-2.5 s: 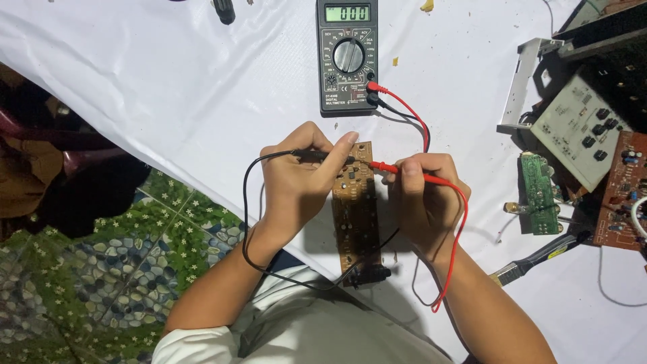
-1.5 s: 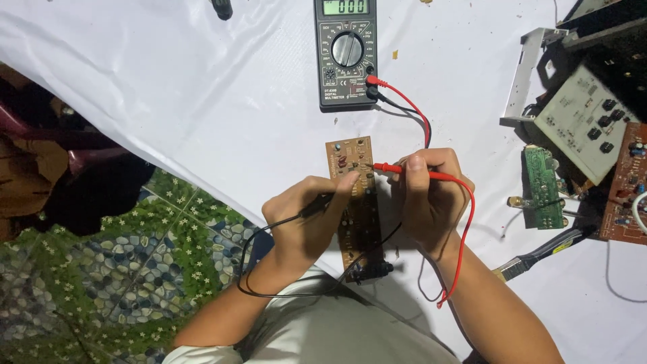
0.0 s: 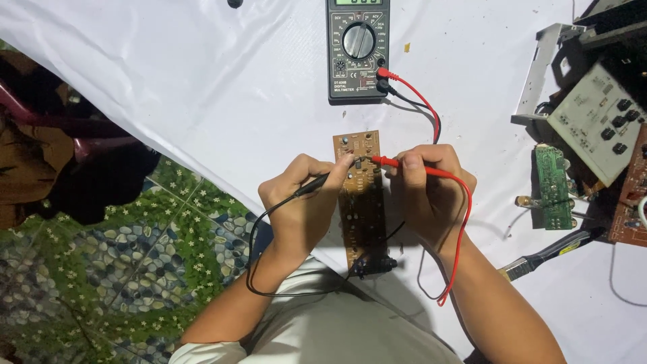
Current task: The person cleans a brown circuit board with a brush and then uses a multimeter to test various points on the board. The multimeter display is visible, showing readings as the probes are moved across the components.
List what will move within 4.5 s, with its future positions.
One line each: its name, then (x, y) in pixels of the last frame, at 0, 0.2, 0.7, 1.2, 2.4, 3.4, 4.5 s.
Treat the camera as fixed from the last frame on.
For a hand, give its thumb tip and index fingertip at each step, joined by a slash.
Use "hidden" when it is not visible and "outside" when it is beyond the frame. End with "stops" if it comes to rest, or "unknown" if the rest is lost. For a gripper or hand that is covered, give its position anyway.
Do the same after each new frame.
red multimeter probe: (411, 167) (412, 167) (408, 172) (385, 172) (402, 154) (381, 132) (380, 132)
black multimeter probe: (323, 180) (324, 180) (306, 191) (298, 186) (296, 187) (297, 184) (298, 180)
left hand: (346, 156)/(333, 183) (345, 157)/(332, 184) (331, 170)/(320, 188) (323, 162)/(312, 183) (317, 158)/(308, 188) (314, 158)/(305, 189) (315, 152)/(306, 181)
right hand: (418, 158)/(407, 163) (416, 158)/(405, 163) (413, 163)/(402, 170) (378, 177)/(383, 174) (396, 141)/(398, 150) (367, 116)/(369, 136) (372, 112)/(372, 133)

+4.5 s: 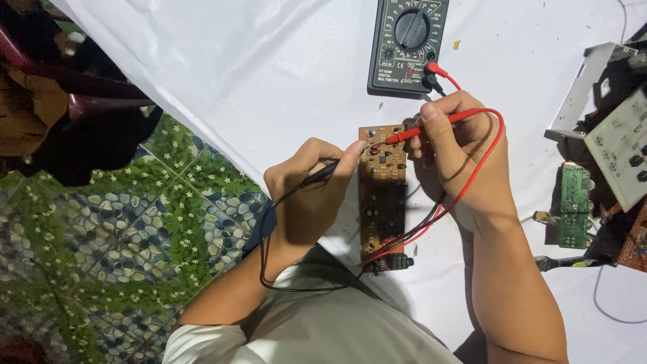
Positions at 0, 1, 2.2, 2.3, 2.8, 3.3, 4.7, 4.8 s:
red multimeter probe: (427, 127) (427, 127) (424, 145) (423, 149) (420, 167) stops
left hand: (357, 140)/(341, 169) (359, 140)/(339, 173) (347, 145)/(330, 180) stops
right hand: (423, 105)/(416, 127) (422, 103)/(413, 123) (420, 127)/(415, 142) (420, 132)/(416, 145) (416, 151)/(413, 164) (419, 154)/(415, 164) (421, 150)/(414, 159) (421, 148)/(413, 158)

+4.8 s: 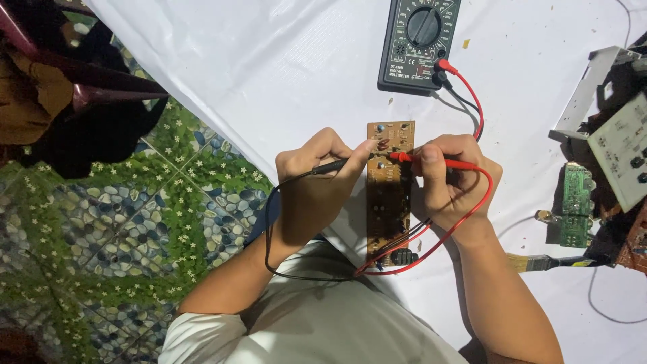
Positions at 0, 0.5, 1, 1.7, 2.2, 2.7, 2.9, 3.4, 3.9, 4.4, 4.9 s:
red multimeter probe: (429, 161) (435, 166) (441, 173) (443, 179) (441, 179) (441, 181) (442, 182) (444, 186) (446, 195) stops
black multimeter probe: (343, 163) (338, 171) (340, 184) (357, 187) (364, 204) (364, 200) (363, 199) (366, 200) (362, 204) (360, 201) (357, 199)
left hand: (368, 136)/(339, 171) (369, 146)/(337, 175) (371, 164)/(343, 188) (380, 170)/(368, 181) (397, 187)/(380, 201) (397, 180)/(376, 199) (392, 179)/(374, 198) (390, 173)/(373, 203) (384, 181)/(366, 209) (384, 180)/(364, 208) (376, 178)/(359, 206)
right hand: (430, 143)/(422, 153) (441, 150)/(431, 162) (446, 159)/(437, 168) (443, 164)/(437, 171) (447, 165)/(438, 173) (444, 168)/(435, 175) (443, 167)/(435, 174) (443, 173)/(437, 181) (445, 181)/(435, 188) stops

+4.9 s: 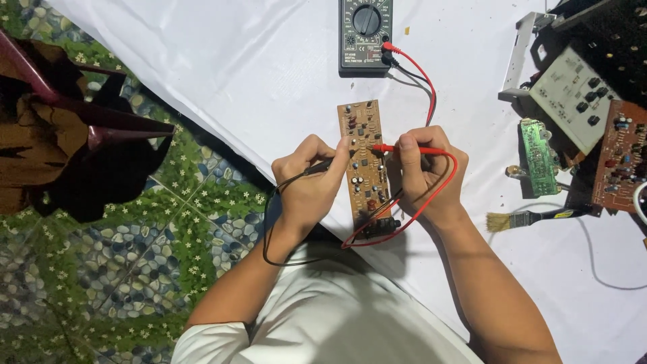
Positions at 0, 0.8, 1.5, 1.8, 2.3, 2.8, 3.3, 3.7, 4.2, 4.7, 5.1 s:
red multimeter probe: (407, 150) (406, 155) (400, 149) (397, 150) (399, 152) (398, 152) (401, 152) (401, 151) (417, 143) stops
black multimeter probe: (330, 162) (330, 163) (330, 162) (330, 162) (328, 163) (328, 162) (327, 164) (328, 162) (331, 161) (344, 155) (345, 151)
left hand: (343, 141)/(332, 167) (345, 139)/(335, 164) (346, 139)/(335, 166) (346, 139)/(334, 167) (342, 139)/(332, 168) (342, 138)/(332, 167) (339, 140)/(328, 165) (339, 139)/(331, 167) (349, 137)/(337, 162) (361, 130)/(356, 156) (361, 127)/(357, 153)
right hand: (404, 135)/(399, 146) (403, 140)/(400, 151) (390, 136)/(388, 146) (381, 137)/(387, 146) (381, 139)/(388, 151) (380, 138)/(386, 150) (385, 139)/(387, 152) (384, 138)/(388, 150) (406, 130)/(404, 141) stops

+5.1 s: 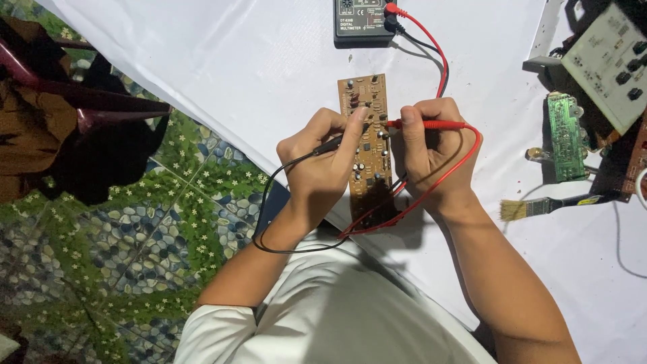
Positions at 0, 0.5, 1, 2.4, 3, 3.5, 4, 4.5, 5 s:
red multimeter probe: (425, 124) (424, 124) (424, 125) (430, 103) (426, 102) (426, 104) (428, 105) stops
black multimeter probe: (340, 141) (336, 142) (337, 140) (337, 124) (340, 117) (339, 119) (340, 120) (344, 117) (346, 113)
left hand: (357, 112)/(353, 142) (356, 112)/(347, 146) (360, 111)/(346, 146) (357, 93)/(354, 127) (358, 86)/(353, 120) (355, 88)/(349, 124) (356, 89)/(348, 126) (363, 85)/(353, 126) (365, 80)/(356, 120)
right hand: (407, 109)/(406, 122) (408, 108)/(406, 124) (408, 109)/(408, 122) (415, 87)/(410, 103) (409, 84)/(408, 102) (412, 86)/(407, 105) (412, 89)/(405, 105) (421, 86)/(413, 104) (418, 86)/(409, 103)

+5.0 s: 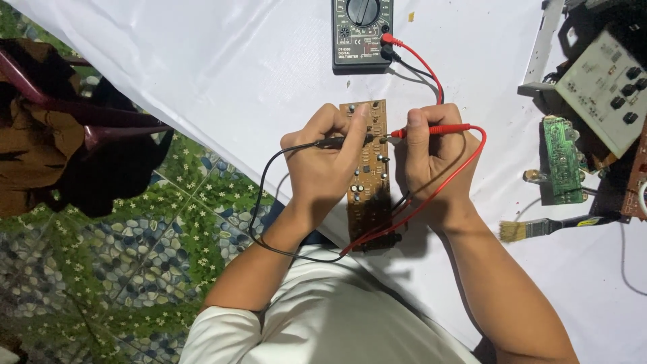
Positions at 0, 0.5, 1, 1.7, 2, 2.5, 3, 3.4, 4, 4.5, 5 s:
red multimeter probe: (428, 130) (427, 130) (426, 130) (421, 136) (422, 136) (430, 139) (424, 136) (428, 139) (410, 169) (410, 170) (400, 181)
black multimeter probe: (344, 141) (344, 138) (345, 143) (339, 151) (342, 151) (334, 145) (327, 140) (317, 141) (316, 179) (320, 180) (312, 192)
left hand: (361, 109)/(354, 147) (361, 107)/(350, 147) (362, 111)/(338, 154) (360, 119)/(337, 161) (361, 121)/(337, 163) (351, 124)/(349, 154) (344, 114)/(344, 140) (330, 118)/(335, 136) (332, 154)/(328, 177) (337, 155)/(332, 182) (328, 168)/(323, 193)
right hand: (414, 114)/(405, 129) (409, 114)/(404, 130) (412, 116)/(404, 133) (411, 123)/(403, 138) (411, 123)/(403, 144) (413, 126)/(403, 141) (404, 122)/(401, 131) (416, 121)/(408, 132) (395, 156)/(389, 165) (393, 156)/(391, 163) (379, 168)/(378, 173)

